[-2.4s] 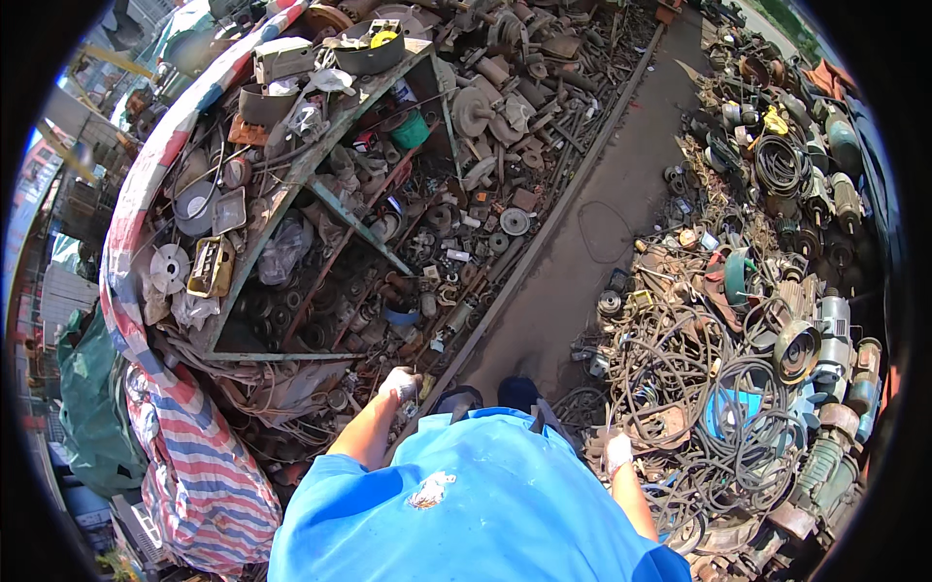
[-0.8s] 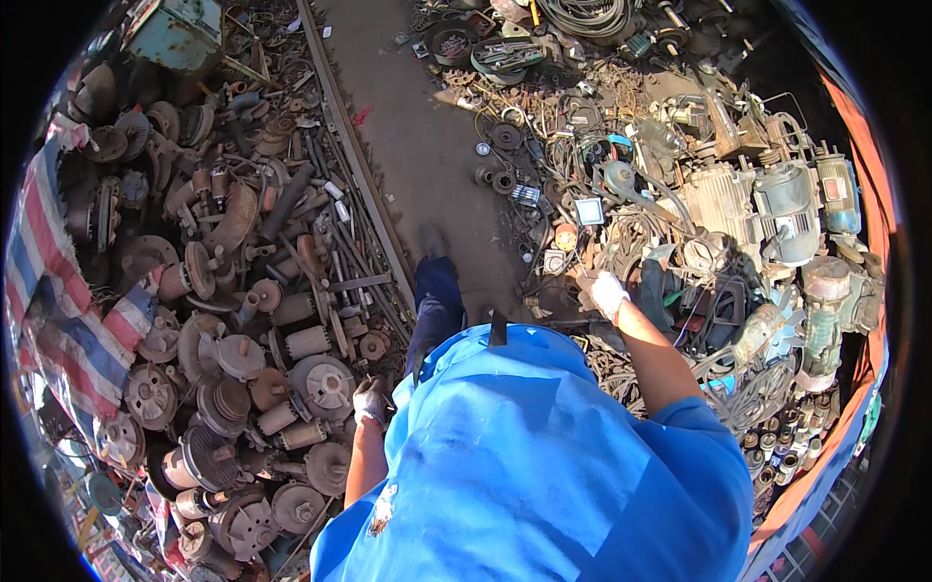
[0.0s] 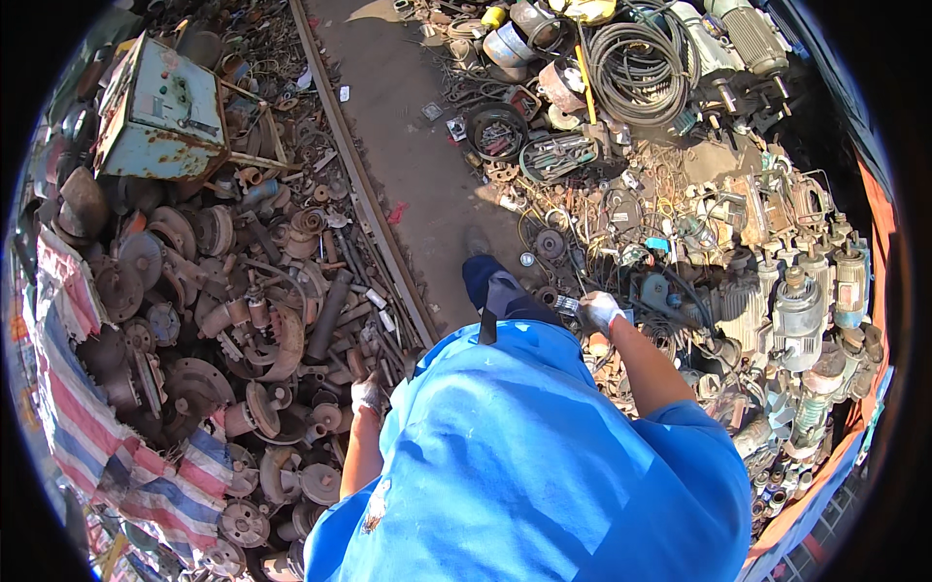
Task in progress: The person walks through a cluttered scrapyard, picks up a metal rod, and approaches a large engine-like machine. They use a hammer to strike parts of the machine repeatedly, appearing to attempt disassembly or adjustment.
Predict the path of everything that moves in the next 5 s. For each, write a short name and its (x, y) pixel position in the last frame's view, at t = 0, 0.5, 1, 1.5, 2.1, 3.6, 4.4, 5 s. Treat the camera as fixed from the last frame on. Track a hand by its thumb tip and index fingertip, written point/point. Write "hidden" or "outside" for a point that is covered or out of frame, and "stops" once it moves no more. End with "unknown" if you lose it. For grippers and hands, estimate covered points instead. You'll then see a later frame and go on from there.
thin flat metal rod: (578, 278) (505, 123) (420, 15) outside hidden hidden hidden hidden
left hand: (377, 371)/(378, 371) (330, 282)/(332, 284) (273, 127)/(276, 137) (280, 114)/(276, 120) outside/(268, 1) outside outside outside
right hand: (578, 303)/(581, 304) (507, 135)/(504, 135) (488, 123)/(494, 124) outside outside outside outside outside

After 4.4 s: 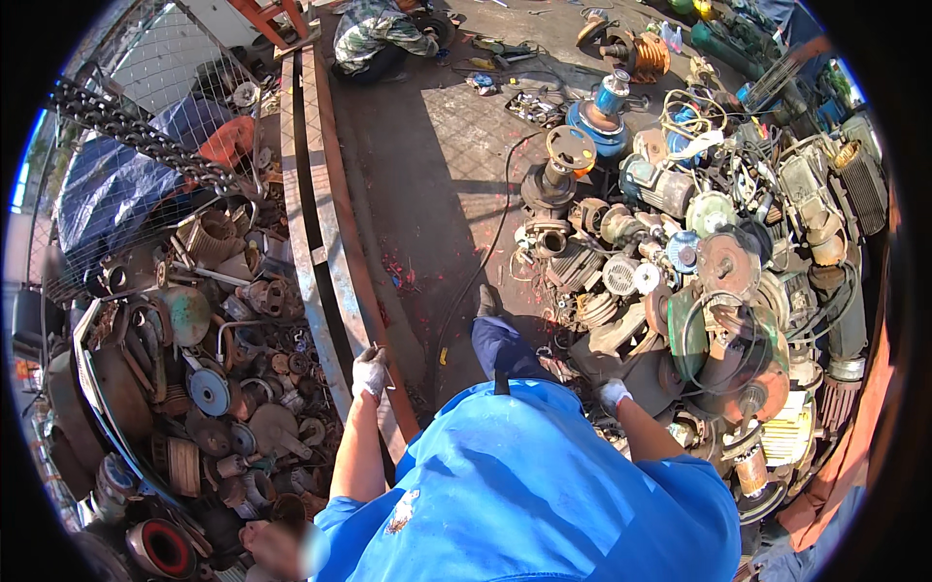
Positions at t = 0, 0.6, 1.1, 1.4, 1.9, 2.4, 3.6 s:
L-shaped metal hex key: (376, 348) (352, 271) (364, 84) hidden hidden hidden outside
left hand: (384, 352)/(388, 352) (360, 265)/(359, 273) (373, 78)/(374, 84) (396, 83)/(395, 90) (447, 14)/(447, 19) (465, 19)/(465, 24) outside
right hand: (592, 393)/(593, 391) (519, 147)/(525, 147) (539, 114)/(542, 119) (545, 51)/(546, 48) (560, 40)/(561, 42) (584, 16)/(588, 19) outside

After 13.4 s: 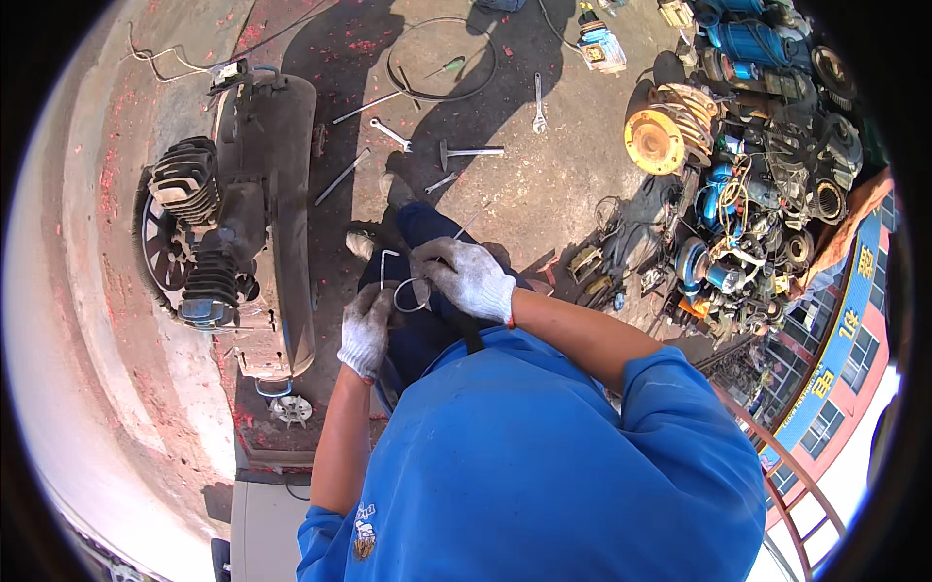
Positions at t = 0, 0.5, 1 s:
L-shaped metal hex key: (383, 266) (485, 246) (489, 186)
thin metal ring: (412, 294) (510, 288) hidden
thin flat metal rod: (457, 236) (500, 222) (501, 201)
left hand: (389, 292)/(399, 288) (498, 272)/(493, 258) (503, 238)/(487, 213)
right hand: (429, 267)/(423, 260) (511, 264)/(500, 249) (500, 207)/(496, 210)

